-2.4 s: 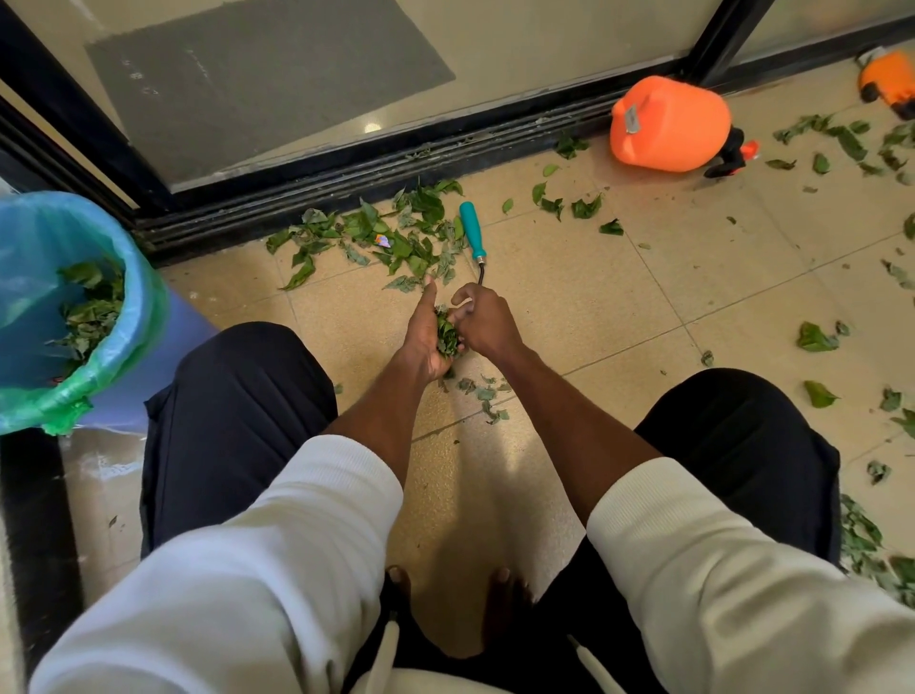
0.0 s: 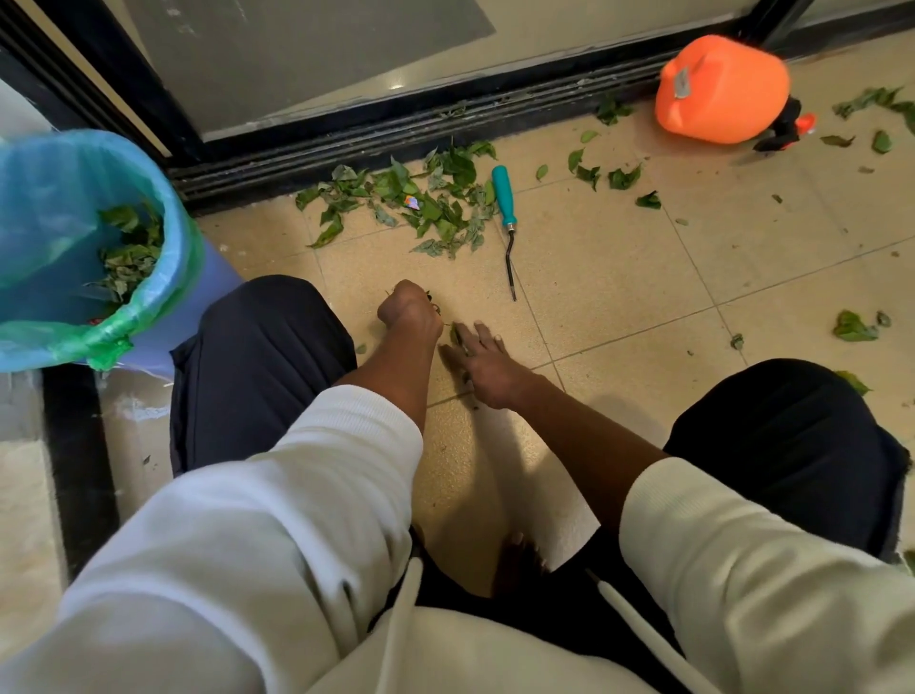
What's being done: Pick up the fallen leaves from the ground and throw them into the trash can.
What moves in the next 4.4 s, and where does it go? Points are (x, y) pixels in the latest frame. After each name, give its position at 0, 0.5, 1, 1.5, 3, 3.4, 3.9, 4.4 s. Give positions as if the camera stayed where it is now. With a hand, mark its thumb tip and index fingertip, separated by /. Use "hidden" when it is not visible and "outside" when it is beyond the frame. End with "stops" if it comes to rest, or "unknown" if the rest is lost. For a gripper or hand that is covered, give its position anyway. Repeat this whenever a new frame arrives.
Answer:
bunch of green leaves: (432, 302) (442, 310) (462, 299) (461, 286) (443, 301) (416, 302) (358, 311) (282, 362)
left hand: (418, 290)/(418, 288) (438, 293)/(436, 295) (432, 255)/(465, 273) (464, 275)/(469, 273) (447, 283)/(450, 284) (363, 254)/(412, 290) (333, 295)/(363, 301) (263, 344)/(282, 350)
right hand: (481, 378)/(444, 337) (476, 356)/(473, 352) (476, 299)/(481, 288) (469, 293)/(461, 288) (505, 343)/(492, 337) (474, 314)/(466, 287) (454, 325)/(444, 319) (363, 357)/(353, 358)

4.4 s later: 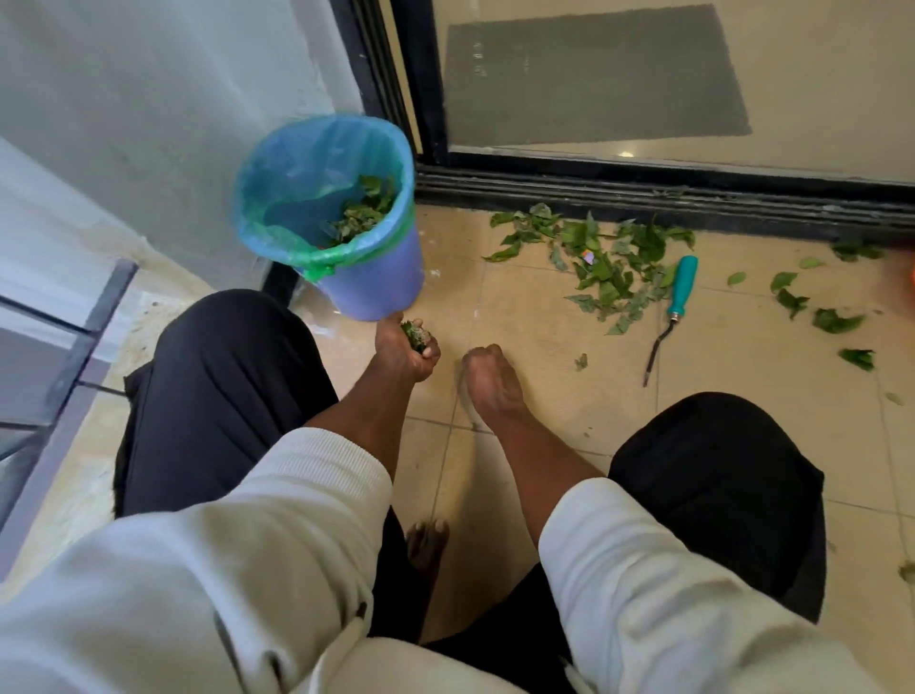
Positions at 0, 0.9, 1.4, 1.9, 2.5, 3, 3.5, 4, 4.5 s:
bunch of green leaves: (416, 336) (529, 343) (568, 316) (561, 233) (579, 234) (592, 230) (615, 212) (594, 219) (574, 209)
left hand: (410, 316)/(421, 327) (531, 321)/(540, 338) (571, 299)/(582, 309) (571, 213)/(578, 219) (594, 210)/(607, 223) (608, 202)/(616, 218) (632, 187)/(628, 201) (608, 195)/(606, 207) (586, 184)/(585, 196)
right hand: (479, 365)/(470, 362) (575, 368)/(571, 359) (583, 289)/(591, 284) (568, 236)/(557, 223) (603, 224)/(588, 215) (609, 214)/(598, 210) (661, 300)/(663, 299) (629, 301)/(650, 271) (593, 328)/(637, 259)

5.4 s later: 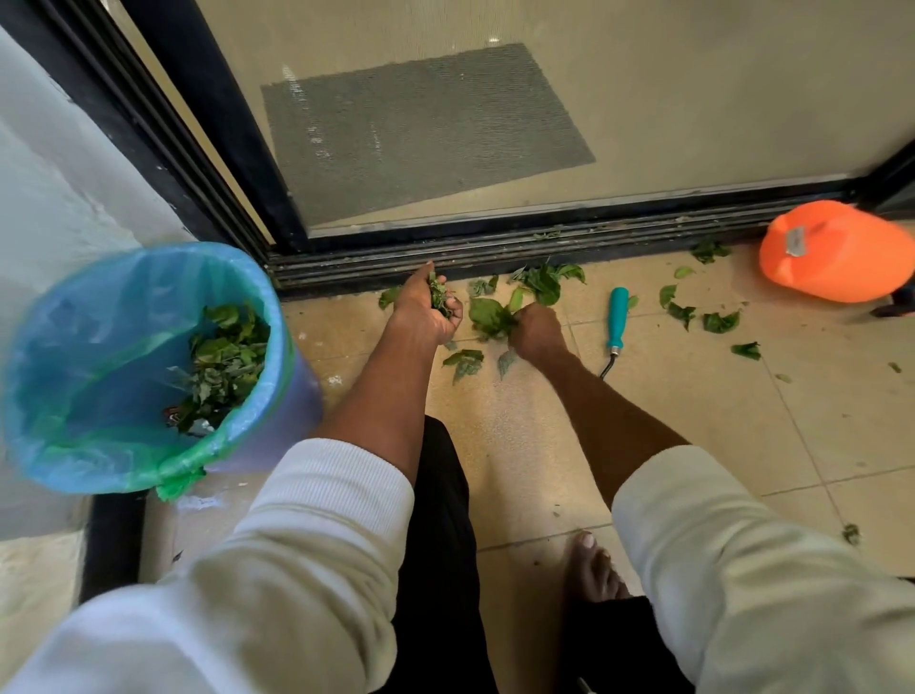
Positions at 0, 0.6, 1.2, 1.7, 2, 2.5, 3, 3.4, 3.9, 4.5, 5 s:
bunch of green leaves: (439, 295) (475, 275) (443, 276) (435, 275) (450, 275) (469, 282) (449, 274) (450, 275) (434, 276) (445, 284) (475, 282)
left hand: (436, 266)/(444, 281) (463, 244)/(497, 254) (437, 259)/(439, 260) (432, 256)/(445, 255) (447, 266)/(457, 257) (471, 265)/(479, 258) (451, 259)/(454, 256) (450, 260)/(453, 256) (430, 261)/(437, 258) (438, 273)/(448, 269) (475, 262)/(490, 255)
right hand: (512, 339)/(513, 335) (481, 282)/(485, 270) (455, 266)/(447, 281) (435, 268)/(450, 263) (465, 270)/(465, 254) (496, 277)/(486, 265) (529, 303)/(579, 269) (507, 309)/(537, 265) (497, 302)/(468, 279) (514, 318)/(515, 315) (478, 275)/(489, 256)

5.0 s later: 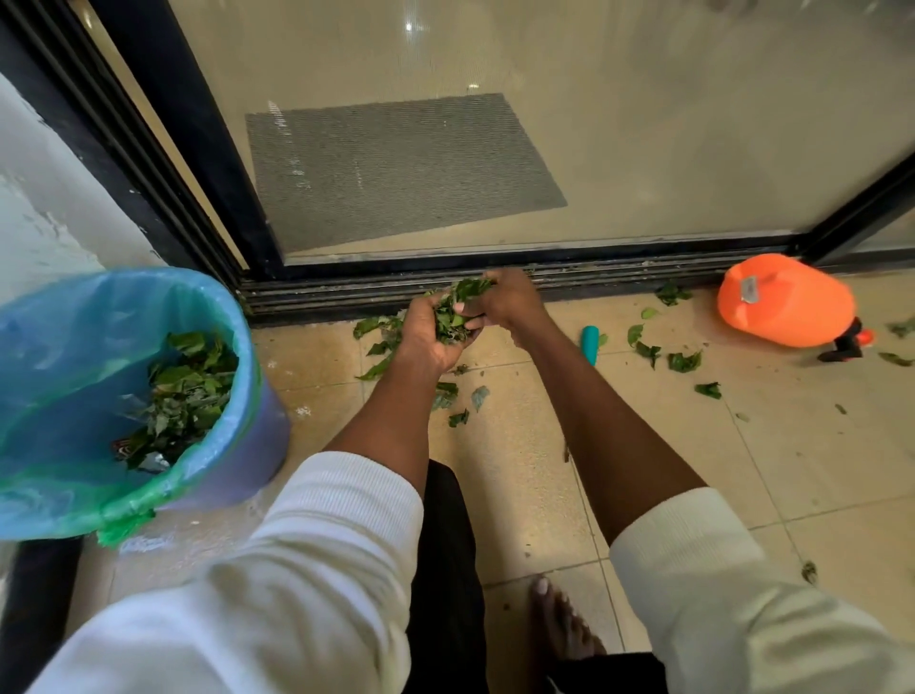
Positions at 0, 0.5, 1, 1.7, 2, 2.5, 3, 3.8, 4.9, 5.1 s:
bunch of green leaves: (452, 318) (439, 319) (454, 316) (462, 295) (436, 301) (450, 303) (396, 320) (360, 327) (315, 328) (332, 326)
left hand: (452, 298)/(467, 292) (430, 305)/(443, 304) (471, 286)/(470, 293) (473, 283)/(459, 274) (446, 287)/(434, 280) (462, 289)/(451, 284) (401, 306)/(399, 305) (370, 305)/(369, 306) (319, 306)/(320, 307) (333, 305)/(336, 306)
right hand: (455, 311)/(466, 293) (451, 317)/(451, 321) (468, 300)/(473, 302) (502, 275)/(535, 277) (510, 275)/(513, 280) (505, 269)/(508, 271) (468, 335)/(454, 324) (422, 426)/(446, 375) (377, 373)/(374, 357) (394, 369)/(406, 330)

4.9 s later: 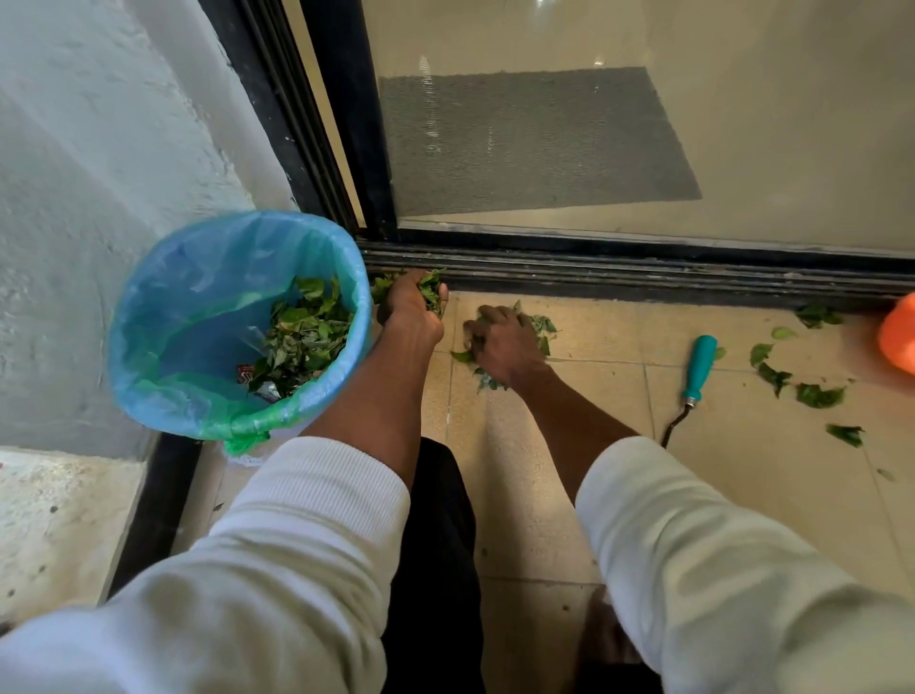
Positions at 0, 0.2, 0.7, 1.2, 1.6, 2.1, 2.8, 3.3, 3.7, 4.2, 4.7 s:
bunch of green leaves: (426, 291) (441, 291) (456, 294) (465, 302) (488, 311) (514, 282) (233, 208) (260, 348) stops
left hand: (429, 271)/(430, 272) (442, 272)/(444, 274) (462, 275)/(459, 277) (478, 285)/(476, 283) (500, 301)/(499, 295) (529, 268)/(532, 251) (238, 193)/(261, 194) (220, 182)/(238, 221) (462, 289)/(466, 294) (498, 300)/(507, 314) (552, 323)/(558, 336)
right hand: (470, 347)/(469, 330) (488, 345)/(505, 309) (498, 395)/(476, 367) (528, 372)/(522, 370) (556, 307)/(552, 290) (525, 276)/(522, 253) (274, 189)/(251, 177) (301, 245)/(286, 243) (474, 335)/(471, 338) (498, 382)/(490, 374) (556, 438)/(544, 417)

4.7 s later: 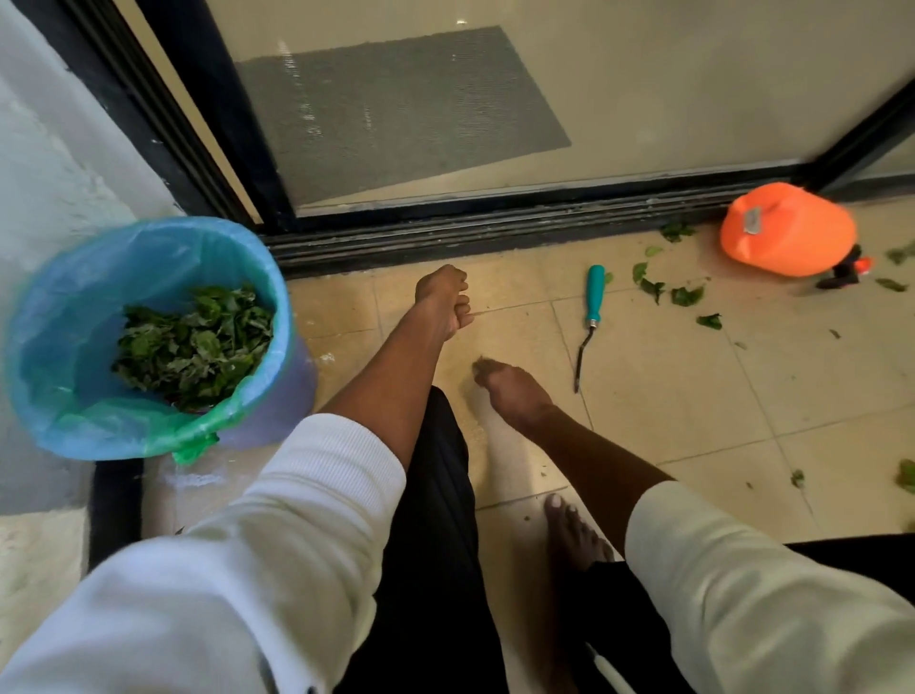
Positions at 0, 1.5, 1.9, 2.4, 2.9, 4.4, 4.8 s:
small clump of green leaves: (686, 296) (686, 296) (686, 296) (686, 296) (665, 279) (611, 290) (639, 266)
left hand: (464, 279)/(472, 290) (635, 273)/(658, 276) (667, 254)/(689, 266) (630, 292)/(648, 293) (608, 284)/(625, 285) (579, 276)/(595, 274) (596, 257)/(613, 257)
right hand: (490, 381)/(477, 366) (676, 263)/(665, 262) (705, 265)/(696, 267) (696, 328)/(691, 317) (658, 286)/(661, 281) (616, 293)/(606, 294) (645, 275)/(637, 264)

